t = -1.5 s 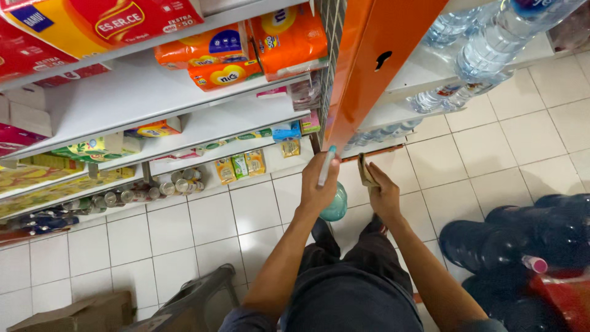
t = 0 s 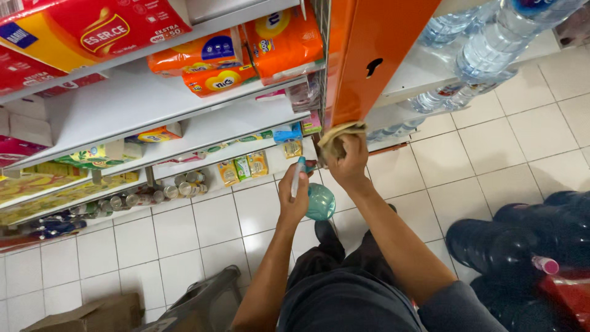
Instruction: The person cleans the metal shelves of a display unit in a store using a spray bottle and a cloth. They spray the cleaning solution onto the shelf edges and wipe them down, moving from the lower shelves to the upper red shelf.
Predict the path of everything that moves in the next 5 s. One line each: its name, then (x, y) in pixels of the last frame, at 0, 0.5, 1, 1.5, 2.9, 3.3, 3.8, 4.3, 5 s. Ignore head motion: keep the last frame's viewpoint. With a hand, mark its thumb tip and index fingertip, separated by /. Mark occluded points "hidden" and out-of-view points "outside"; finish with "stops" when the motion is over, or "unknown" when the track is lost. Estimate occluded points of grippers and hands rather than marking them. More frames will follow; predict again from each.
teal spray bottle: (315, 196) (310, 201) (310, 202) (309, 204) (295, 207) (288, 205) (306, 195) (311, 180) (310, 200)
tan cleaning cloth: (337, 139) (348, 148) (344, 144) (347, 168) (316, 134) (350, 173) (338, 147) (326, 153) (327, 172)
left hand: (304, 171)/(310, 164) (300, 174)/(307, 168) (298, 177)/(305, 170) (296, 179)/(304, 171) (287, 181)/(298, 174) (283, 179)/(294, 173) (301, 173)/(310, 162) (304, 169)/(311, 153) (306, 194)/(312, 183)
right hand: (334, 140)/(341, 135) (347, 150)/(348, 144) (335, 159)/(324, 150) (360, 168)/(358, 157) (322, 142)/(314, 126) (360, 169)/(361, 168) (332, 153)/(339, 142) (321, 159)/(327, 151) (325, 174)/(329, 167)

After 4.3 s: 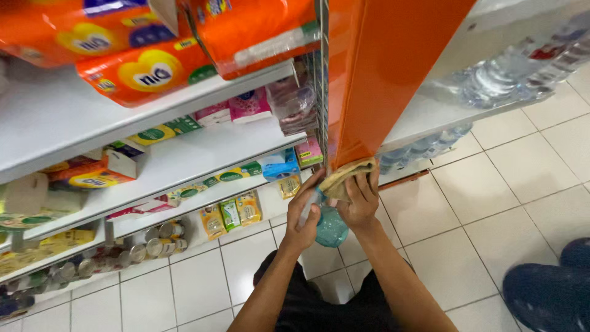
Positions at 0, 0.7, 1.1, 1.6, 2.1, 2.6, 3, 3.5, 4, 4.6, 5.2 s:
teal spray bottle: (327, 221) (322, 251) (310, 251) (320, 240) (305, 243) (308, 248) (321, 248) (320, 249) (313, 249) (317, 252) (310, 249)
tan cleaning cloth: (346, 178) (345, 208) (331, 183) (349, 208) (326, 176) (333, 204) (346, 176) (335, 198) (326, 204) (335, 198) (336, 204)
left hand: (317, 203)/(324, 177) (317, 243)/(324, 224) (305, 242)/(309, 222) (325, 219)/(325, 211) (296, 227)/(301, 208) (300, 235)/(308, 214) (308, 234)/(321, 201) (304, 233)/(321, 212) (301, 234)/(317, 219) (308, 238)/(321, 228) (302, 239)/(317, 221)
right hand: (339, 188)/(347, 174) (342, 211)/(348, 200) (325, 191)/(333, 185) (348, 214)/(356, 198) (331, 188)/(329, 178) (343, 214)/(341, 203) (344, 192)/(341, 181) (339, 208)/(333, 198) (328, 212)/(325, 205) (332, 208)/(332, 201) (330, 214)/(333, 207)

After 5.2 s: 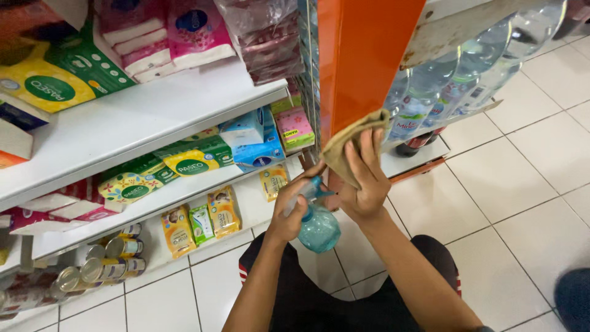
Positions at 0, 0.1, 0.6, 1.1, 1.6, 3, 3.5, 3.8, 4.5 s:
teal spray bottle: (315, 220) (316, 219) (321, 224) (317, 223) (326, 220) (323, 218) (314, 227) (328, 225) (337, 225)
tan cleaning cloth: (353, 144) (351, 138) (360, 181) (352, 183) (351, 182) (353, 151) (378, 166) (394, 114) (390, 157)
left hand: (301, 198)/(323, 180) (295, 199)/(319, 188) (312, 197)/(329, 180) (307, 194)/(321, 189) (315, 192)/(325, 185) (301, 197)/(323, 169) (294, 207)/(321, 179) (302, 209)/(336, 189) (323, 208)/(351, 178)
right hand: (343, 164)/(349, 147) (346, 158)/(344, 143) (359, 191)/(363, 172) (357, 194)/(351, 181) (351, 189)/(345, 180) (340, 171)/(346, 156) (351, 196)/(345, 201) (357, 149)/(344, 131) (357, 182)/(357, 172)

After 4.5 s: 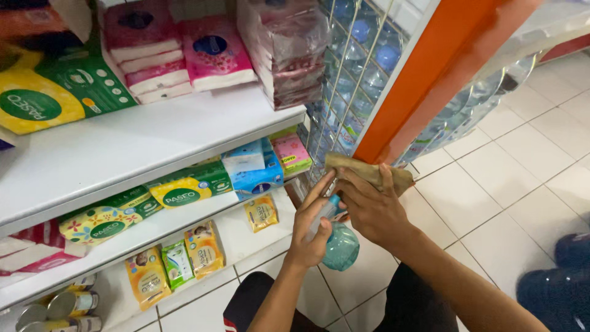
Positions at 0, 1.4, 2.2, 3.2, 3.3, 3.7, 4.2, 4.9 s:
teal spray bottle: (336, 240) (321, 274) (350, 242) (321, 249) (322, 251) (321, 254) (318, 261) (318, 271)
tan cleaning cloth: (371, 173) (340, 209) (371, 142) (326, 190) (327, 195) (329, 202) (323, 214) (323, 235)
left hand: (325, 222)/(341, 194) (317, 247)/(326, 236) (343, 215)/(352, 185) (323, 227)/(322, 214) (323, 227)/(322, 215) (323, 229)/(321, 219) (325, 235)/(324, 231) (328, 249)/(327, 244)
right hand: (344, 200)/(342, 190) (327, 233)/(332, 232) (352, 184)/(352, 175) (332, 207)/(325, 205) (328, 212)/(327, 209) (332, 216)/(327, 212) (331, 228)/(326, 224) (346, 247)/(331, 234)

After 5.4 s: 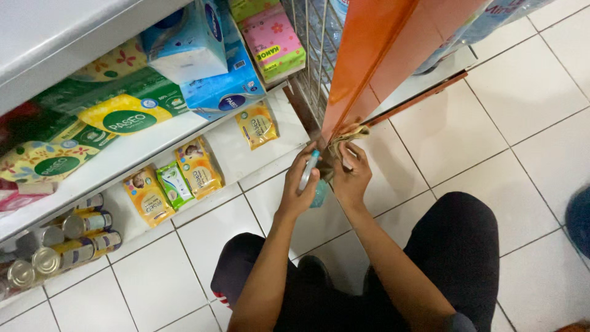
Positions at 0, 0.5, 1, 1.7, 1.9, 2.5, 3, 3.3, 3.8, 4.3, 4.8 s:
teal spray bottle: (314, 184) (312, 184) (313, 179) (289, 179) (293, 192) (296, 175) (310, 172) (307, 178) (336, 202) (394, 209) (407, 242)
tan cleaning cloth: (343, 145) (333, 149) (343, 142) (324, 152) (327, 160) (332, 158) (351, 152) (336, 154) (391, 135) (427, 120) (432, 162)
left hand: (317, 169)/(318, 160) (320, 168)/(319, 151) (323, 169)/(322, 154) (298, 173)/(296, 161) (309, 178)/(304, 161) (308, 169)/(302, 152) (322, 167)/(319, 154) (319, 173)/(314, 154) (349, 205)/(340, 173) (410, 202)/(406, 177) (427, 229)/(418, 210)
right hand: (338, 157)/(341, 144) (326, 158)/(327, 147) (331, 146)/(336, 138) (325, 163)/(319, 154) (323, 168)/(321, 161) (329, 166)/(324, 162) (337, 159)/(336, 153) (332, 161)/(329, 155) (387, 142)/(391, 136) (432, 123)/(450, 102) (446, 163)/(459, 143)

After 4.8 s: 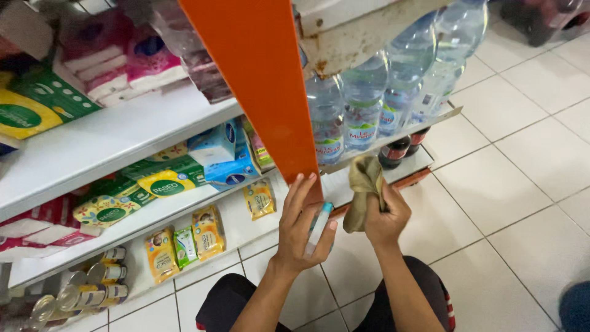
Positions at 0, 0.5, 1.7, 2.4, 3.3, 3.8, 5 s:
teal spray bottle: (319, 229) (337, 186) (333, 206) (331, 212) (333, 215) (343, 208) (404, 190)
tan cleaning cloth: (363, 189) (374, 59) (386, 87) (388, 91) (386, 89) (490, 83) (519, 92)
left hand: (333, 220)/(325, 205) (353, 173)/(337, 149) (345, 184)/(338, 156) (345, 187)/(341, 161) (349, 192)/(348, 162) (358, 184)/(354, 157) (441, 144)/(434, 123)
right hand: (374, 189)/(378, 174) (349, 104)/(339, 66) (357, 130)/(347, 100) (357, 132)/(351, 102) (359, 121)/(368, 93) (500, 51)/(528, 26) (510, 79)/(544, 50)

